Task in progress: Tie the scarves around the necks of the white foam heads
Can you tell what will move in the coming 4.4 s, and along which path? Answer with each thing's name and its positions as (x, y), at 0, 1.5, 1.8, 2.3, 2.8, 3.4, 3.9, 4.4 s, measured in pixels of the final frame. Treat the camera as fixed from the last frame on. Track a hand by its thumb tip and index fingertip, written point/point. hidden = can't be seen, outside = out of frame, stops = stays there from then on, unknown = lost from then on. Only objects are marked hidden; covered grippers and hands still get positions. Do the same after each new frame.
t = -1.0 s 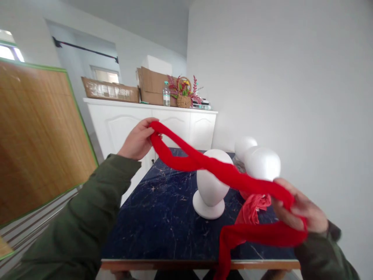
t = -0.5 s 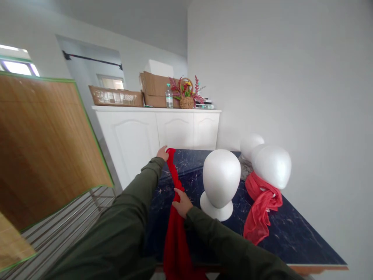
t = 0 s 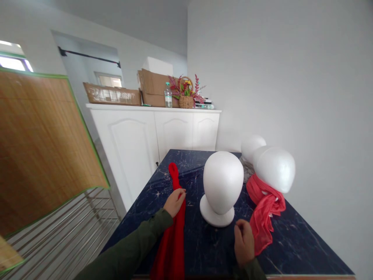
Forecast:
bright red scarf: (176, 219) (179, 245) stops
coral pink scarf: (265, 205) (265, 205) (261, 205) (246, 210) (232, 234) (210, 220) (214, 166) (205, 219)
white foam head: (274, 170) (274, 170) (275, 169) (276, 179) (243, 196) stops
left hand: (184, 193)/(187, 193) (174, 200)/(154, 189) (210, 244)/(192, 216) (256, 245)/(245, 216) (236, 233)/(237, 232) (199, 209)/(204, 207) (199, 151)/(199, 143) (165, 147)/(168, 143)
right hand: (233, 223)/(232, 219) (250, 221)/(246, 214) (269, 194)/(275, 192) (262, 211)/(259, 208) (247, 241)/(239, 232) (253, 229)/(253, 229) (284, 170)/(287, 182) unknown

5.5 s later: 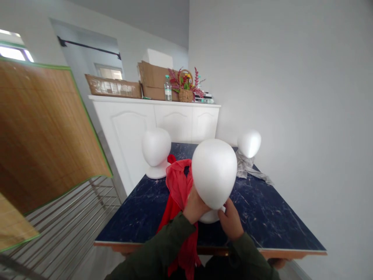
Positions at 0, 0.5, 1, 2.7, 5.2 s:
gray scarf: (248, 168) (248, 168) (248, 168) (239, 194) (260, 153)
white foam head: (213, 177) (134, 175) (138, 172) (140, 167) (140, 167)
white foam head: (249, 145) (249, 145) (249, 145) (242, 160) (265, 203)
left hand: (218, 200)/(205, 175) (147, 194)/(142, 181) (151, 199)/(131, 188) (158, 214)/(142, 202) (208, 129)/(211, 128)
right hand: (220, 209)/(218, 191) (207, 220)/(203, 205) (220, 205)/(217, 194) (244, 188)/(242, 190) (290, 164)/(293, 166)

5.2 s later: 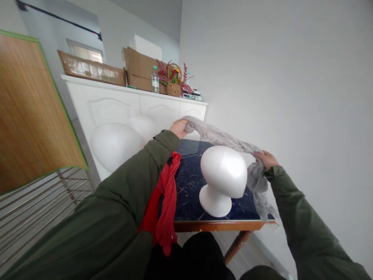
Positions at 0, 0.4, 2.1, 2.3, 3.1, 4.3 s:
gray scarf: (230, 142) (206, 183) (168, 198) stops
white foam head: (222, 177) (222, 177) (207, 172) (208, 173) (72, 184) (70, 189)
right hand: (253, 153)/(255, 155) (252, 256)/(234, 209) (204, 200)/(209, 189) (204, 200)/(210, 190) (206, 206)/(207, 192) (202, 207)/(204, 195)

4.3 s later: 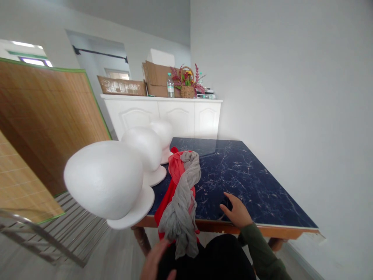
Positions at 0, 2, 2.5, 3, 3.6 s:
gray scarf: (184, 198) (184, 198) (184, 198) (184, 198) (185, 185)
white foam head: (108, 182) (107, 180) (186, 175) (245, 172) (236, 174)
left hand: (169, 264)/(167, 247) (133, 207)/(111, 195) unknown
right hand: (222, 205)/(224, 193) (222, 206)/(221, 199) (224, 208)/(223, 199) (231, 196)/(230, 187) (237, 204)/(245, 198)

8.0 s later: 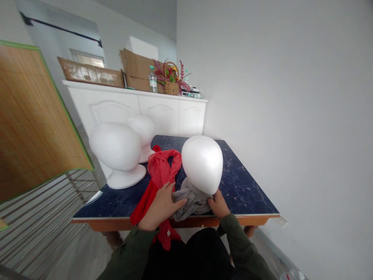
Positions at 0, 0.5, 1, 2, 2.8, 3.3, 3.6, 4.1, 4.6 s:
gray scarf: (192, 200) (222, 169) (230, 148) (228, 156) stops
white foam head: (117, 152) (117, 152) (117, 152) (117, 152) (117, 152) (118, 153) (117, 153) (116, 151) (207, 174)
white foam head: (202, 166) (229, 148) (233, 137) stops
left hand: (185, 201)/(179, 185) (220, 182)/(215, 163) unknown
right hand: (211, 200)/(211, 184) (231, 177)/(228, 171) (234, 158)/(234, 152) (231, 166)/(237, 163) (207, 205)/(204, 199) (196, 212)/(193, 203) (196, 212)/(193, 203) (194, 211)/(193, 200) (205, 203)/(209, 189)

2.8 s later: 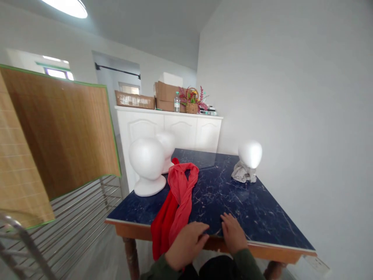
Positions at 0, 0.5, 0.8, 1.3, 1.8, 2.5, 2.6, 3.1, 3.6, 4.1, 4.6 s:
coral pink scarf: (182, 194) (182, 194) (182, 194) (182, 194) (182, 194) (182, 192) (185, 199) (191, 238) (235, 201) (232, 155) (204, 210)
white foam head: (147, 163) (147, 163) (146, 163) (147, 161) (227, 190) stops
left hand: (205, 236)/(210, 227) (155, 184)/(141, 174) (154, 183)/(140, 176) (156, 182)/(146, 177) (225, 216)/(219, 195) (181, 193)/(182, 196) (184, 202)/(185, 201) (176, 247)/(180, 217) unknown
right hand: (225, 225)/(221, 217) (213, 230)/(210, 220) (213, 230)/(210, 220) (212, 229)/(210, 217) (223, 221)/(227, 207) (232, 231)/(239, 223) (226, 234)/(219, 237) (201, 241)/(196, 242) (283, 186)/(273, 184) (248, 158)/(251, 163) (250, 216)/(249, 213)

